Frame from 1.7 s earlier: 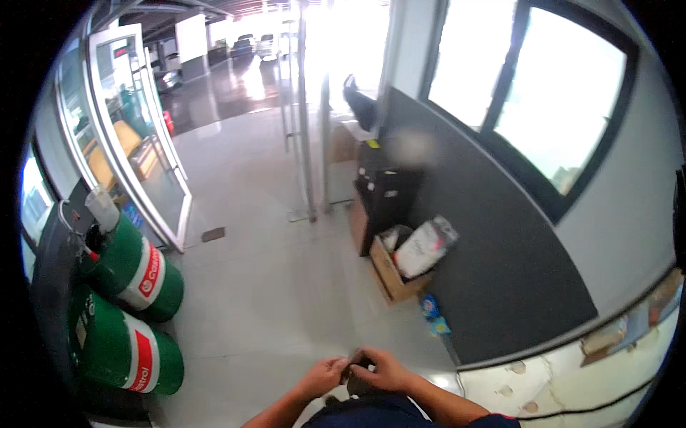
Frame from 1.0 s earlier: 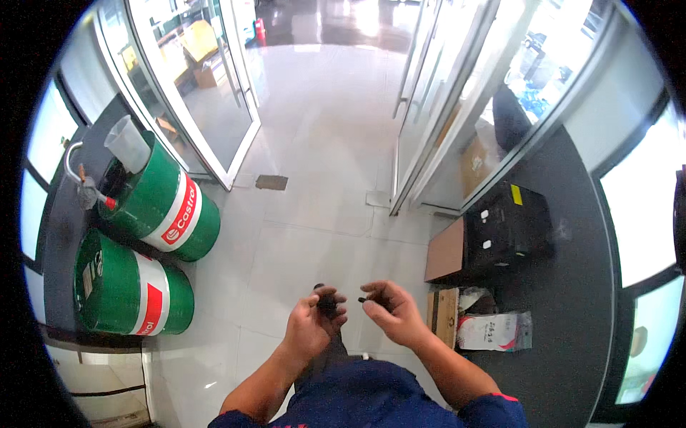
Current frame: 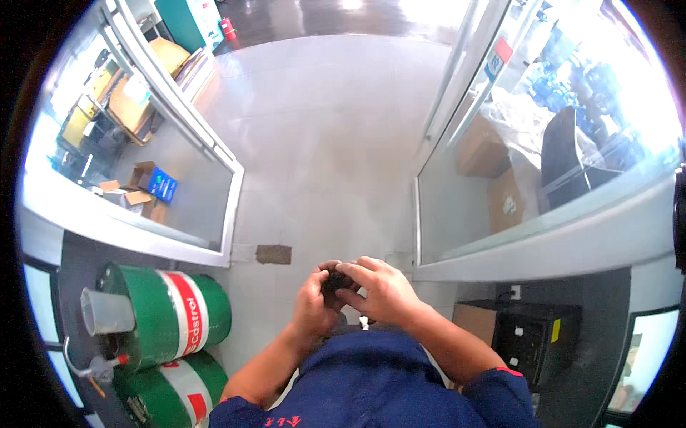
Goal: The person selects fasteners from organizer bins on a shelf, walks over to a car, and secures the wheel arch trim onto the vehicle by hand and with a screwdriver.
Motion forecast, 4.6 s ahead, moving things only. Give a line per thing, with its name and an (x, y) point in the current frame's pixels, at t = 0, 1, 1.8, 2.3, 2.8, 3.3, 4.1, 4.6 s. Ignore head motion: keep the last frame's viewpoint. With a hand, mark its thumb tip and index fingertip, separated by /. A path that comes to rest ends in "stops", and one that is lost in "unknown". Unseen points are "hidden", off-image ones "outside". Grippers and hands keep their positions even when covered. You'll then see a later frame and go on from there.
black plastic push clip: hidden hidden outside outside outside outside outside (499, 1)
left hand: (323, 273)/(339, 264) (340, 53)/(342, 56) (364, 1)/(364, 3) outside outside outside outside (496, 2)/(496, 3)
right hand: (344, 294)/(341, 269) (345, 44)/(344, 48) outside outside outside outside outside (498, 1)/(499, 1)

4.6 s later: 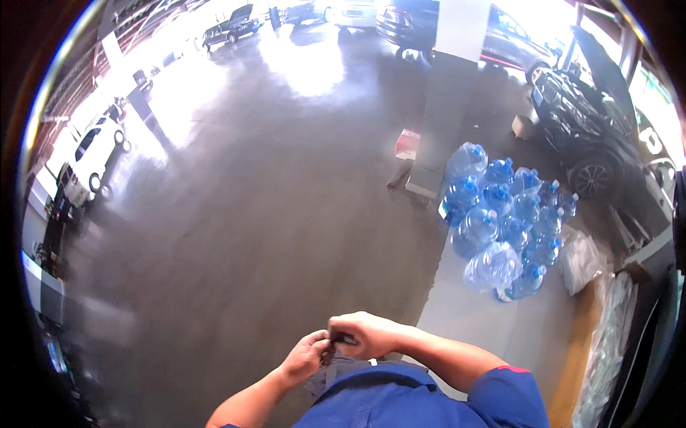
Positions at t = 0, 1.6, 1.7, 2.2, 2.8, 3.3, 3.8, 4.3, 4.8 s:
black plastic push clip: (343, 337) (379, 38) (387, 36) (406, 26) (435, 25) (442, 22) (449, 29) (437, 40) (431, 40)
left hand: (331, 338)/(338, 346) (376, 43)/(374, 45) (383, 40)/(382, 42) (402, 30)/(403, 31) (433, 26)/(432, 27) (438, 25)/(439, 26) (442, 31)/(442, 32) (429, 41)/(428, 41) (427, 39)/(427, 39)
right hand: (344, 344)/(341, 336) (378, 39)/(377, 38) (385, 36)/(385, 35) (406, 26)/(405, 25) (434, 25)/(435, 24) (442, 22)/(442, 23) (449, 29)/(449, 29) (438, 40)/(438, 41) (431, 40)/(432, 40)

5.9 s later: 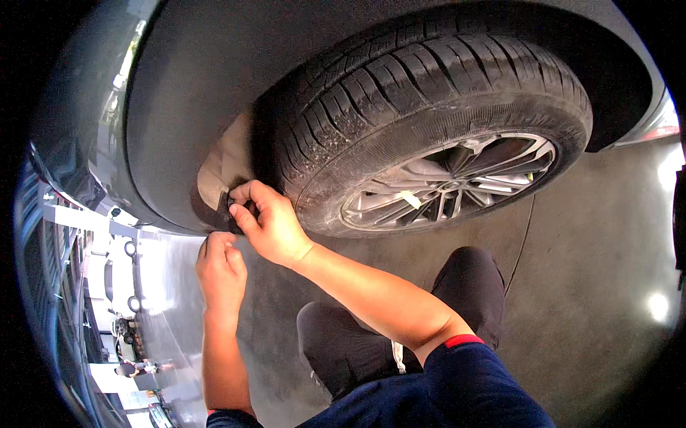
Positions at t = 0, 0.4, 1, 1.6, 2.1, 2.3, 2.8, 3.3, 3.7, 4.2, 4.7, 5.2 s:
left hand: (228, 246)/(230, 240) (233, 245)/(233, 238) (238, 243)/(237, 237) (249, 242)/(240, 237) (246, 241)/(241, 235) (246, 243)/(240, 237) (249, 242)/(241, 236) (253, 241)/(243, 238) (230, 244)/(228, 238) (236, 243)/(232, 237) (232, 246)/(227, 241) (157, 214)/(164, 205)
right hand: (236, 206)/(240, 198) (233, 205)/(239, 199) (241, 201)/(247, 190) (244, 203)/(257, 203) (249, 196)/(251, 210) (245, 200)/(247, 214) (246, 201)/(258, 203) (247, 192)/(258, 198) (240, 201)/(249, 196) (242, 201)/(259, 210) (238, 206)/(248, 198) (248, 171)/(248, 156)

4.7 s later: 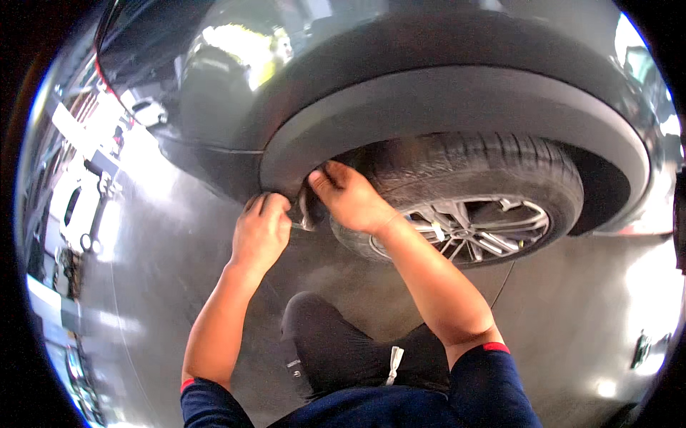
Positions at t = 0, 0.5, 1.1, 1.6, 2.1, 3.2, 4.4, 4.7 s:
left hand: (282, 218)/(281, 210) (328, 145)/(333, 142) (309, 137)/(310, 135) (311, 138)/(311, 136) (320, 145)/(322, 143) (338, 151)/(334, 150) stops
right hand: (313, 183)/(315, 181) (394, 158)/(388, 148) (409, 132)/(404, 117) (413, 121)/(407, 109) (401, 125)/(399, 131) (431, 122)/(436, 153) (418, 125)/(412, 144) (407, 128)/(411, 141)

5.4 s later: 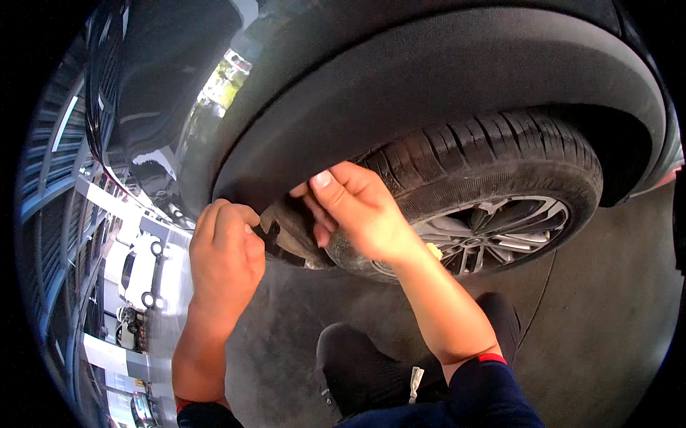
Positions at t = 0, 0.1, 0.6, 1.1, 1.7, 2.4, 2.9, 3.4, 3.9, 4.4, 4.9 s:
black plastic push clip: hidden hidden hidden hidden (427, 263) (490, 128) (592, 110) hidden hidden hidden hidden
left hand: (249, 226)/(246, 223) (249, 224)/(247, 220) (250, 219)/(247, 219) (310, 275)/(330, 257) (410, 260)/(424, 239) (477, 161)/(474, 135) (446, 75)/(459, 69) (468, 76)/(480, 74) (511, 157)/(511, 160) (464, 176)/(453, 171) (458, 179)/(449, 171)
right hand: (317, 175)/(309, 200) (312, 177)/(315, 187) (315, 166)/(314, 191) (345, 308)/(345, 271) (435, 286)/(441, 262) (498, 151)/(487, 129) (595, 123)/(585, 108) (609, 98)/(601, 95) (610, 111)/(600, 104) (616, 111)/(606, 112) (605, 114)/(595, 118)

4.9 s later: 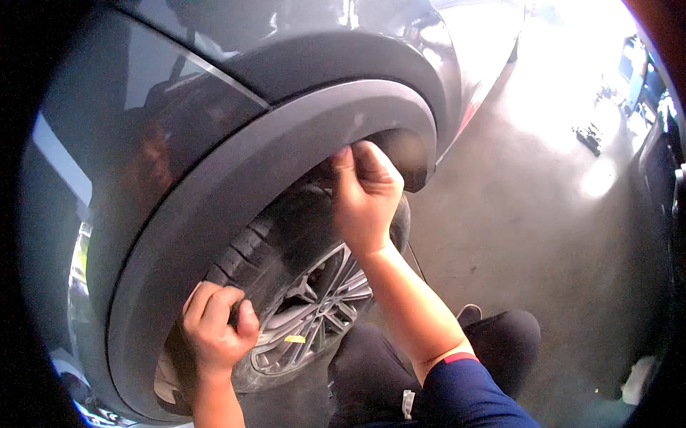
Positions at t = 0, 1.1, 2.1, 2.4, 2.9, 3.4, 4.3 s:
left hand: (245, 303)/(236, 301) (236, 300)/(226, 303) (317, 306)/(281, 237) (239, 292)/(216, 257) (239, 292)/(209, 257) (244, 291)/(212, 257) (247, 289)/(218, 256)
right hand: (340, 149)/(334, 159) (318, 146)/(316, 155) (359, 219)/(356, 199) (416, 177)/(414, 171) (409, 171)/(404, 169) stops

